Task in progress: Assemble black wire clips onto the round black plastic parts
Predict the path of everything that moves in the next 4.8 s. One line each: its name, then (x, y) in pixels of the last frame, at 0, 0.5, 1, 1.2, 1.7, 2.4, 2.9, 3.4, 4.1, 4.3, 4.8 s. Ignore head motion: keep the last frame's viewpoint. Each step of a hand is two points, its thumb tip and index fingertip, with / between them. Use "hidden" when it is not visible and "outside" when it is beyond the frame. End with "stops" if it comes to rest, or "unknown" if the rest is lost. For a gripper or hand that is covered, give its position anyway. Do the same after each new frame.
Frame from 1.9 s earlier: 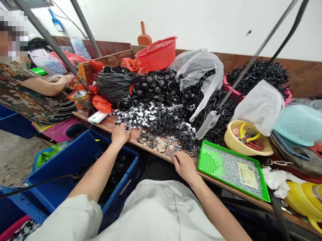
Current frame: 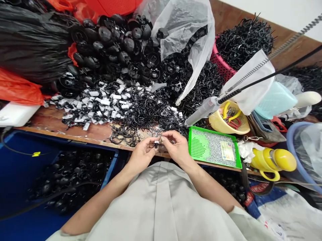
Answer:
small white and black plastic insert: (157, 143) (154, 138) (155, 142) (155, 143) (152, 138) (160, 144) (158, 135) (152, 155) (150, 159) (144, 152) (150, 147)
round black plastic part: hidden hidden hidden hidden hidden hidden (152, 134) (151, 154) (148, 166) (145, 158) (151, 153)
left hand: (158, 150)/(160, 142) (151, 144)/(154, 135) (155, 148)/(156, 141) (157, 149)/(157, 142) (156, 141)/(157, 137) (136, 90)/(132, 89) (150, 128)/(154, 129) (150, 147)/(154, 144) (155, 163)/(153, 158) (149, 155)/(147, 151) (153, 149)/(151, 144)
right hand: (162, 139)/(161, 138) (158, 143)/(159, 145) (160, 141)/(160, 145) (158, 145)/(156, 143) (156, 142)/(151, 137) (159, 152)/(161, 144) (157, 142)/(161, 133) (152, 163)/(154, 153) (155, 165)/(151, 153) (161, 148)/(158, 145) (158, 148)/(158, 148)

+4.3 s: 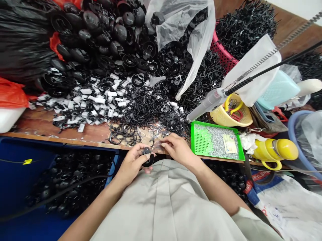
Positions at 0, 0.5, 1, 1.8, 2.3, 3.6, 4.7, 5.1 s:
small white and black plastic insert: (146, 151) (152, 146) (140, 138) hidden hidden hidden hidden hidden
round black plastic part: (147, 158) (153, 152) (144, 145) (149, 153) (145, 157) (160, 152) (157, 156) (155, 157)
left hand: (152, 155)/(150, 150) (156, 147)/(153, 142) (146, 141)/(141, 136) (154, 152)/(148, 146) (149, 156)/(146, 151) (163, 149)/(158, 146) (158, 150)/(157, 150) (154, 148)/(155, 149)
right hand: (164, 146)/(160, 143) (161, 146)/(161, 145) (160, 142)/(161, 142) (152, 160)/(148, 150) (149, 134)/(149, 133) (165, 139)/(170, 145) (159, 145)/(166, 151) (158, 145)/(165, 151)

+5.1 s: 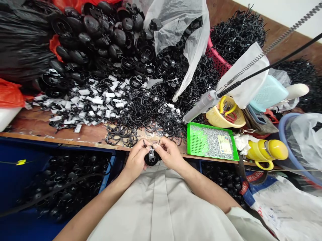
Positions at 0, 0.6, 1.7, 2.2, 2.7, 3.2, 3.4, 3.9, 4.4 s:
round black plastic part: (151, 157) (142, 148) (142, 147) (142, 147) (162, 149) (165, 148) (165, 148) (171, 148) (169, 149)
black wire clip: (152, 144) (141, 138) hidden hidden hidden hidden hidden hidden hidden
black wire clip: hidden hidden hidden hidden (194, 132) (194, 135) (194, 135) (195, 133) (206, 131)
left hand: (150, 148)/(151, 150) (141, 139)/(140, 140) (144, 137)/(141, 140) (143, 137)/(141, 140) (165, 139)/(161, 142) (167, 139)/(164, 141) (168, 139)/(163, 141) (173, 139)/(169, 140) (172, 140)/(168, 142)
right hand: (154, 146)/(161, 152) (155, 147)/(154, 149) (183, 116)/(180, 116) (195, 115)/(197, 118) (201, 131)/(201, 137) (208, 133)/(206, 134) (201, 139)/(198, 133) (203, 135)/(199, 130) (203, 129)/(204, 130)

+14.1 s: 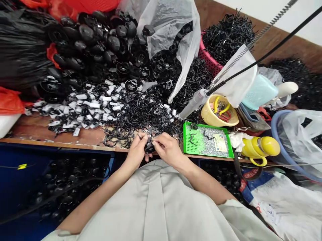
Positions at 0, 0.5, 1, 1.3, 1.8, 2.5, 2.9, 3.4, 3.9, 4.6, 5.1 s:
round black plastic part: (149, 146) (142, 143) (138, 142) (136, 144) (134, 144) (137, 144) (141, 145) (140, 143) (145, 144) (145, 147) (145, 144)
small black plastic piece: hidden hidden hidden hidden (161, 138) (157, 137) (166, 126) (168, 125) hidden hidden hidden
left hand: (149, 137)/(149, 139) (140, 134)/(141, 136) (136, 133)/(137, 135) (133, 134)/(134, 136) (132, 134)/(134, 136) (135, 134)/(136, 136) (139, 135)/(140, 137) (140, 133)/(140, 136) (136, 132)/(146, 135) (149, 148)/(146, 136) (147, 141)/(145, 135)
right hand: (155, 143)/(151, 143) (176, 137)/(171, 132) (179, 134)/(179, 129) (161, 126)/(158, 125) (157, 143)/(157, 133) (154, 144)/(156, 131) (158, 132)/(164, 124) (173, 121)/(160, 127) (146, 154)/(147, 135) (153, 145)/(153, 131) (155, 146)/(152, 136)

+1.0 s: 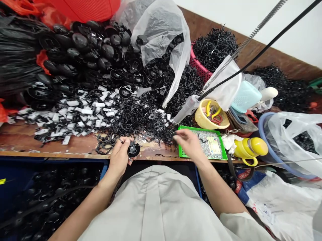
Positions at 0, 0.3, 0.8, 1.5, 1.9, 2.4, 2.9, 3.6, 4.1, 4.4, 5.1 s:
round black plastic part: (133, 149) (130, 151) (129, 151) (132, 151) (136, 152) (135, 150) (140, 151) (140, 153) (140, 150) (141, 151) (144, 154)
small black plastic piece: hidden hidden (157, 144) (152, 143) (161, 131) (163, 130) hidden hidden hidden hidden hidden
left hand: (131, 140)/(132, 142) (128, 141)/(129, 142) (127, 140)/(128, 142) (130, 141)/(131, 142) (134, 142)/(135, 144) (135, 140)/(135, 142) (130, 139)/(141, 142) (144, 155)/(141, 142) (142, 148)/(140, 142) (144, 148)/(142, 144) (144, 155)/(145, 148)
right hand: (174, 138)/(174, 134) (156, 132)/(153, 130) (153, 149)/(152, 139) (149, 150)/(151, 136) (153, 138)/(159, 129) (167, 126)/(155, 133) (141, 162)/(142, 142) (149, 151)/(148, 137) (151, 152)/(147, 142) (152, 152)/(149, 142) (142, 163)/(141, 146)

